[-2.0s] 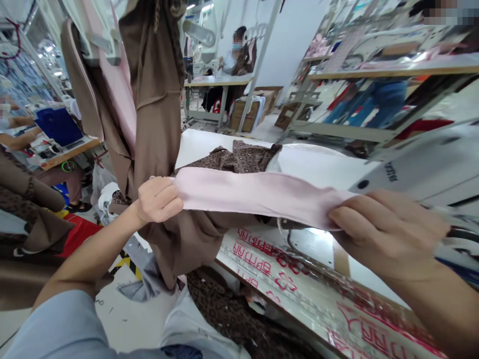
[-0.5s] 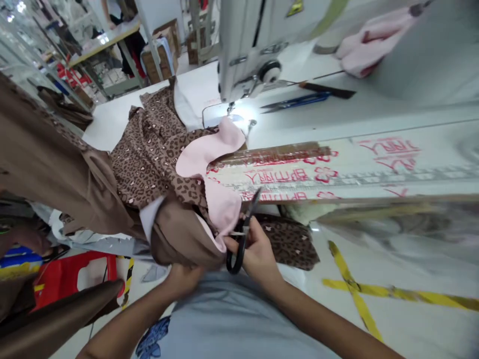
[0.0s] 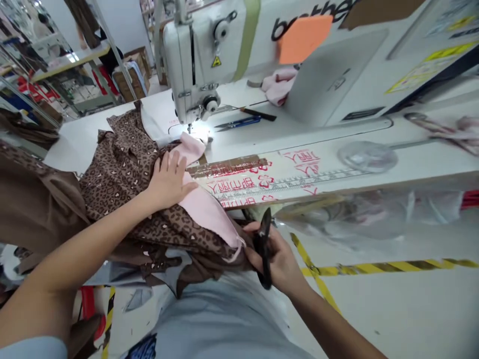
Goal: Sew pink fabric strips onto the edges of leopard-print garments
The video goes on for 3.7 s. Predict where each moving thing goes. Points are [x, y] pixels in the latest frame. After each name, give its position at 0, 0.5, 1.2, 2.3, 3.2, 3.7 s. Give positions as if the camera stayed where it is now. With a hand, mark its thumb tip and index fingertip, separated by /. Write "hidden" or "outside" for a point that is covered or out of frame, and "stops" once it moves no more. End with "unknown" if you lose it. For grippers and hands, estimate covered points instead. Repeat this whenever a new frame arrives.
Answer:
pink fabric strip: [201, 202] [178, 159] [195, 180] hidden [193, 191] [192, 191]
large black scissors: [263, 246] [247, 240] [298, 197] [245, 274] [236, 272] [238, 267]
left hand: [193, 179]/[186, 155] [171, 146]/[170, 135] [165, 168]/[161, 151] unknown
right hand: [242, 244]/[244, 231] [226, 241]/[219, 222] [273, 190]/[280, 192] [229, 264]/[226, 241] [220, 264]/[221, 246] [221, 261]/[234, 266]

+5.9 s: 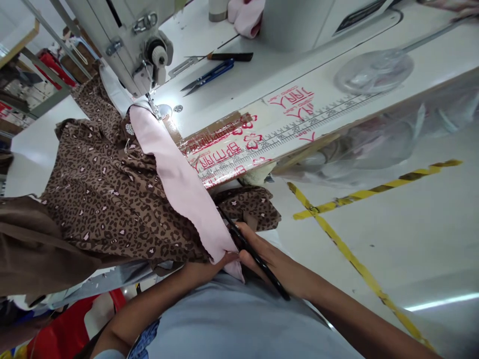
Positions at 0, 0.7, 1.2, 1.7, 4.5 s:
pink fabric strip: [181, 182] [180, 185] [180, 185] [180, 185] [137, 165]
brown leopard-print garment: [116, 197] [115, 200] [115, 200] [115, 199] [127, 197]
large black scissors: [249, 251] [237, 248] [238, 248] [238, 246] [259, 96]
left hand: [232, 251]/[219, 232] [227, 251]/[218, 233] [232, 253]/[221, 235] [232, 255]/[224, 237] [96, 137]/[95, 140]
right hand: [236, 252]/[224, 228] [219, 245]/[218, 236] [220, 243]/[229, 241] [218, 241]/[230, 241] [147, 177]/[148, 151]

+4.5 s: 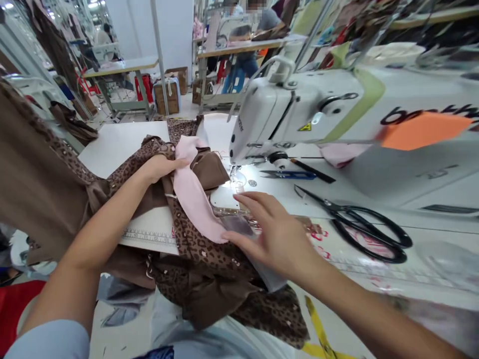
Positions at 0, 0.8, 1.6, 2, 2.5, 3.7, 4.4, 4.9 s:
pink fabric strip: [192, 194] [224, 224] [236, 233] [215, 216] [211, 219] [216, 240] [227, 250] [225, 246]
brown leopard-print garment: [176, 219] [185, 215] [192, 214] [181, 196] [178, 198] [174, 190] [179, 200] [178, 202]
large black scissors: [359, 225] [359, 225] [359, 225] [359, 225] [359, 225] [290, 341] outside [290, 355]
left hand: [188, 164]/[180, 161] [198, 182]/[190, 187] [199, 180]/[185, 182] [195, 143]/[202, 140] [170, 264]/[171, 278] [237, 323]/[230, 303] [257, 309]/[245, 297] [260, 305]/[246, 292]
right hand: [228, 228]/[234, 204] [255, 250]/[246, 254] [243, 298]/[251, 312] [246, 269]/[252, 284] [318, 285]/[311, 263] [257, 325]/[257, 303] outside/[291, 309] [262, 349]/[268, 304]

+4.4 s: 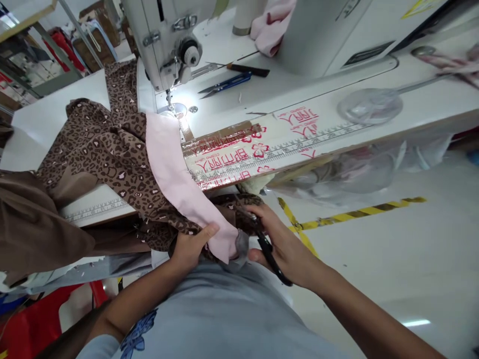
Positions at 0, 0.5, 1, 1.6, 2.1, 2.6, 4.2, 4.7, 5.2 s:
brown leopard-print garment: [120, 165] [119, 166] [119, 165] [119, 163] [118, 165] [118, 164] [121, 168] [123, 169] [107, 173]
large black scissors: [263, 242] [243, 243] [239, 240] [241, 239] [237, 238] [236, 238] [232, 233] [246, 234] [272, 122]
right hand: [245, 253]/[241, 211] [226, 250]/[227, 216] [222, 244]/[228, 222] [224, 246]/[228, 230] [217, 245]/[218, 220] [218, 240]/[222, 229] [215, 239]/[223, 232] [230, 240]/[228, 224] [259, 126]/[269, 110]

